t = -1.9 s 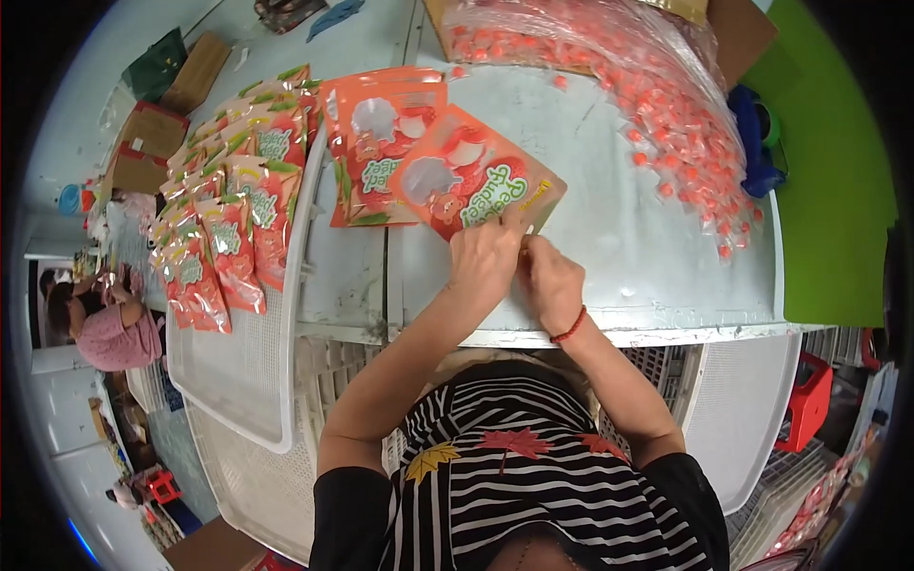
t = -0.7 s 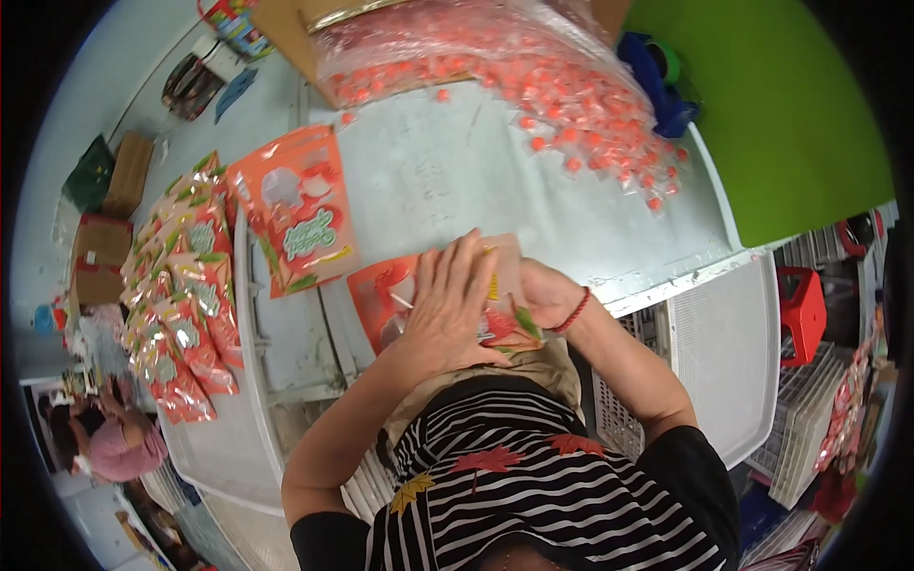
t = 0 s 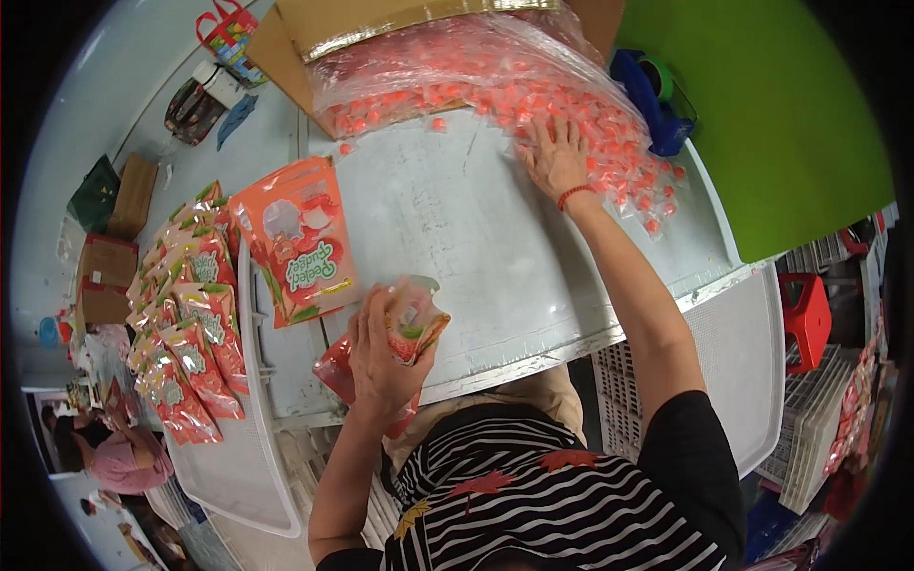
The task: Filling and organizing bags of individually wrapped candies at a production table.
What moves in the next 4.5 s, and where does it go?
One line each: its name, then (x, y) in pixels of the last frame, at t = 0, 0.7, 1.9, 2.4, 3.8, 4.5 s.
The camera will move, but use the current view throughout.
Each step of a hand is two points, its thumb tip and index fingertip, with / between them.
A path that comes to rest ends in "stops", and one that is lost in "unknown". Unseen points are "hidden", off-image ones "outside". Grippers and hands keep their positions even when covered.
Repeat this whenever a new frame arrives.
orange Peeled Fudge pouch: (383, 350) (350, 390) (341, 394) (339, 393) (332, 382) (332, 380)
first bunch of wrapped red candies: (550, 143) (488, 248) (488, 248) (478, 248) (401, 294) (401, 294)
second bunch of wrapped red candies: hidden hidden hidden hidden (528, 206) (477, 268)
left hand: (423, 339)/(387, 289) (380, 375)/(325, 336) (368, 378)/(313, 345) (368, 378)/(310, 343) (354, 372)/(292, 341) (352, 371)/(294, 339)
right hand: (525, 142)/(538, 121) (611, 177)/(588, 174) (537, 250)/(535, 219) (462, 298)/(439, 242) (592, 157)/(572, 160) (457, 269)/(457, 244)

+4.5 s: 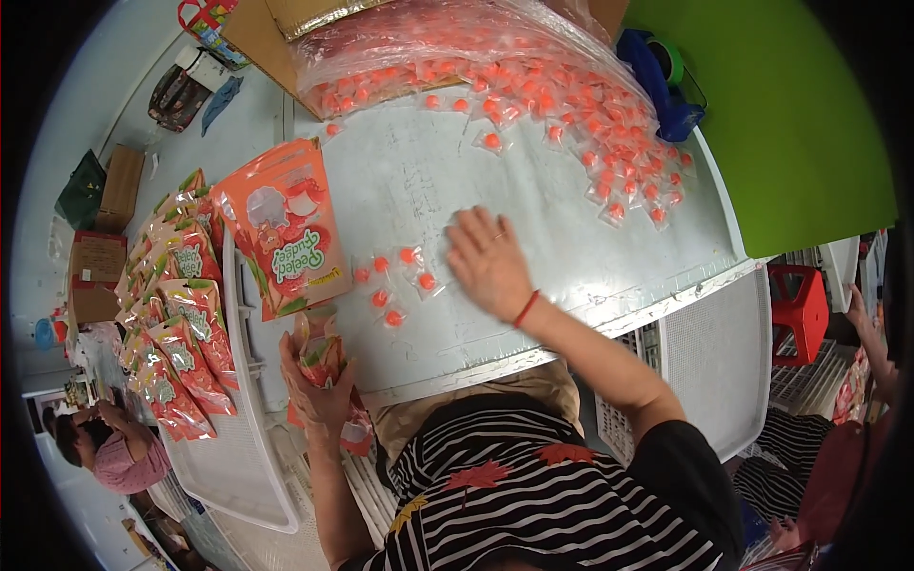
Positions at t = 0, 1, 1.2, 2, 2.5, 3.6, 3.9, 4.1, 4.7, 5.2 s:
orange Peeled Fudge pouch: (323, 374) (313, 370) (314, 372) (312, 372) (316, 373) (347, 321) (344, 322) (348, 315) (344, 321) (352, 322)
second bunch of wrapped red candies: (474, 254) (416, 275) (416, 275) (416, 275) (416, 275) hidden hidden hidden hidden hidden
third bunch of wrapped red candies: hidden (477, 152) (477, 152) (453, 156) (404, 202) (374, 233) (387, 226) (390, 242) hidden hidden
left hand: (344, 364)/(282, 333) (337, 361)/(273, 332) (335, 364)/(272, 336) (335, 362)/(270, 336) (347, 367)/(274, 333) (396, 302)/(327, 261) (398, 298)/(330, 259) (411, 301)/(352, 252) (400, 290)/(329, 259) (425, 296)/(365, 252)
right hand: (452, 255)/(453, 229) (509, 110)/(498, 100) (557, 91)/(535, 93) (445, 169)/(436, 147) (408, 226)/(397, 203) (360, 194)/(366, 208) (377, 232)/(385, 230) (363, 220)/(375, 223) (362, 216)/(368, 225) (344, 220)/(366, 218)

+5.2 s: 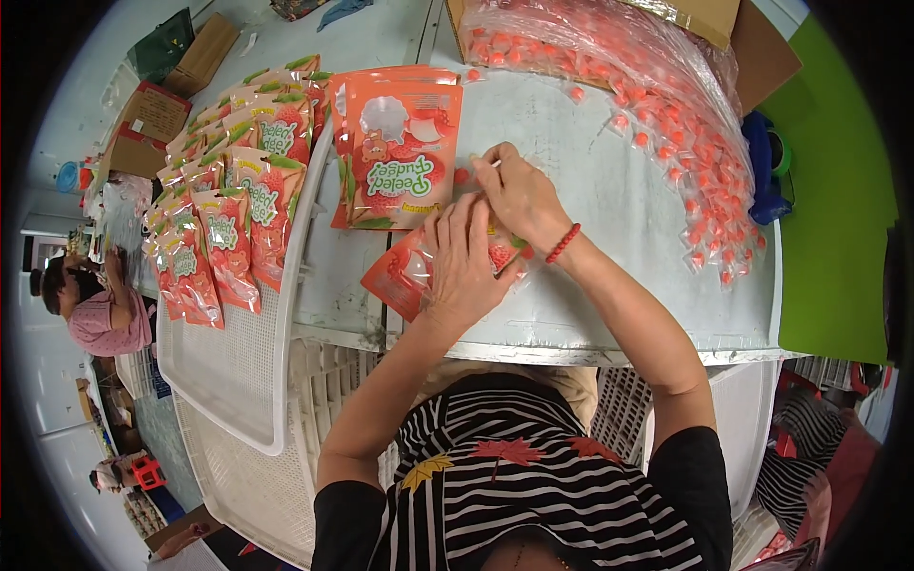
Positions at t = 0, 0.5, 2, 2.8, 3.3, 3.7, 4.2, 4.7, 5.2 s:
orange Peeled Fudge pouch: (440, 261) (435, 262) (399, 252) (439, 250) (450, 244) (458, 260) (460, 245) (446, 241) (457, 240)
left hand: (516, 264)/(487, 199) (503, 242)/(459, 182) (463, 274)/(370, 217) (513, 279)/(460, 187) (528, 282)/(482, 178) (520, 282)/(495, 201) (518, 267)/(476, 186) (507, 247)/(444, 177) (523, 261)/(487, 180)
right hand: (478, 161)/(491, 169) (451, 213)/(457, 184) (486, 230)/(492, 213) (498, 245)/(486, 232) (505, 256)/(513, 242) (513, 268)/(519, 264) (529, 134)/(514, 130) (501, 187)/(510, 183) (489, 209)/(498, 211)

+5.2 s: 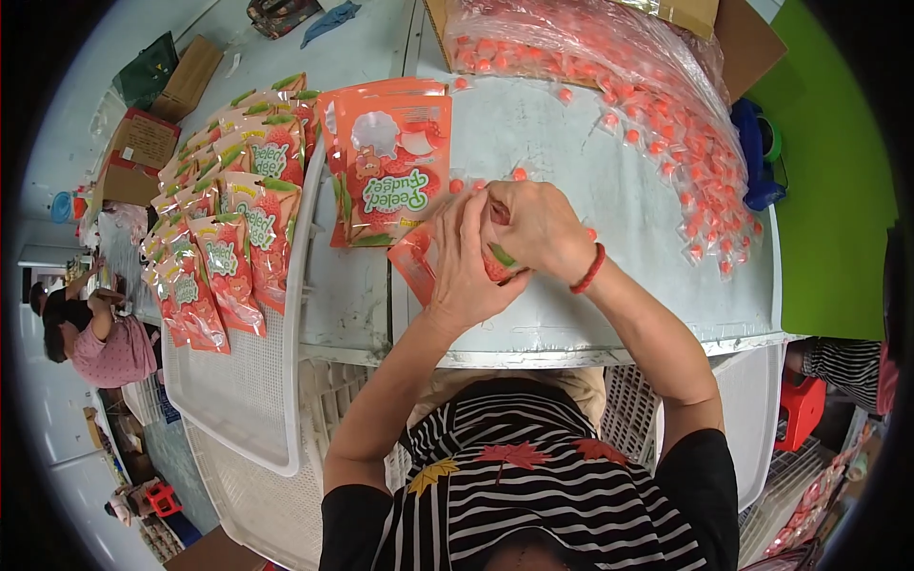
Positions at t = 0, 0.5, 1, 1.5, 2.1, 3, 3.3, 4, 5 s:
orange Peeled Fudge pouch: (457, 253) (478, 248) (465, 250) (451, 211) (469, 224) (351, 255) (307, 298) (351, 275) (352, 276)
handful of wrapped red candies: hidden hidden hidden hidden hidden (485, 201) (485, 201) (471, 186) (491, 158)
left hand: (524, 269)/(483, 191) (546, 256)/(501, 178) (544, 240)/(491, 171) (530, 228)/(432, 151) (534, 289)/(425, 196) (438, 294)/(371, 236) (362, 309)/(294, 288) (407, 296)/(354, 279) (413, 304)/(327, 268)
right hand: (487, 220)/(496, 221) (508, 175)/(516, 198) (492, 152)/(504, 194) (459, 217)/(475, 206) (448, 292)/(442, 268) (511, 215)/(514, 151) (513, 241)/(542, 186) (465, 210)/(466, 167) (482, 175)/(481, 154)

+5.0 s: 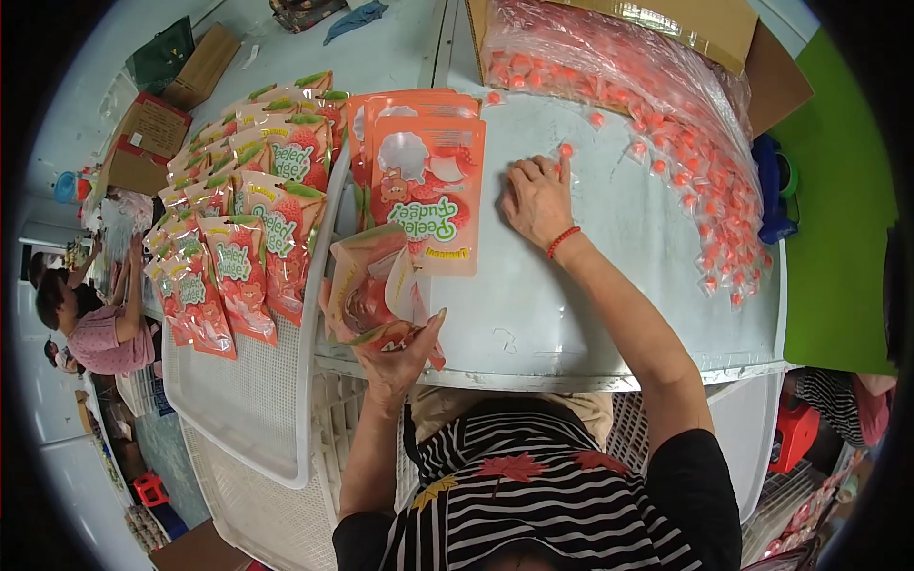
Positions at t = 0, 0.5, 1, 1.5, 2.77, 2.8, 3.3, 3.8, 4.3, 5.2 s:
orange Peeled Fudge pouch: (376, 293) (378, 295) (475, 254) (479, 231) (514, 322) (511, 316) (506, 333) (521, 347) (502, 343) (209, 297)
handful of wrapped red candies: (528, 183) (525, 198) (574, 174) (555, 227) hidden hidden hidden hidden hidden hidden
left hand: (436, 324)/(350, 282) (434, 323)/(349, 285) (527, 290)/(421, 231) (526, 257)/(441, 210) (474, 244)/(494, 252) (467, 248)/(489, 255) (436, 275)/(474, 267) (473, 288)/(484, 273) (480, 297)/(485, 280) (199, 314)/(172, 289)
right hand: (510, 195)/(511, 174) (509, 211)/(516, 181) (551, 164)/(551, 166) (524, 152)/(515, 144) (563, 325)/(580, 308) (562, 333)/(577, 309) (553, 324)/(554, 291) (556, 334)/(568, 293) (549, 341)/(579, 320) (223, 280)/(248, 263)

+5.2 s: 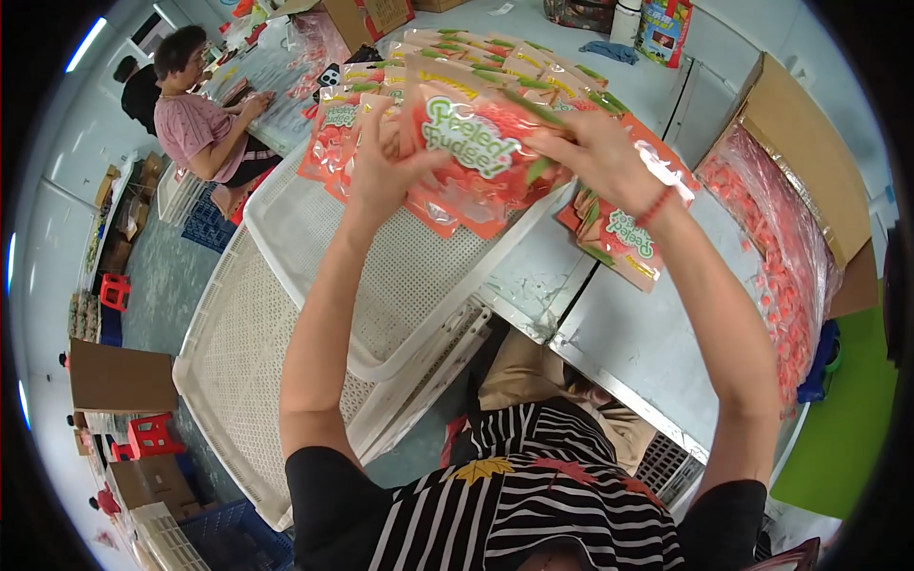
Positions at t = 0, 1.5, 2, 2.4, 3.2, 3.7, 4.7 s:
orange Peeled Fudge pouch: (471, 146) (474, 163) (486, 179) stops
orange Peeled Fudge pouch: (643, 211) (643, 211) (640, 217) (638, 215) (681, 277) (691, 305) (657, 334)
left hand: (447, 150)/(416, 111) (494, 223)/(430, 166) (604, 274)/(626, 248) (606, 261)/(615, 257) (678, 319)/(685, 309) (695, 365)/(711, 354) (646, 356)/(679, 303)
right hand: (527, 145)/(534, 153) (549, 216)/(557, 205) (628, 340)/(629, 332) (626, 338)/(627, 331) (680, 337)/(683, 336) (704, 348)/(696, 331) (747, 347)/(760, 334)

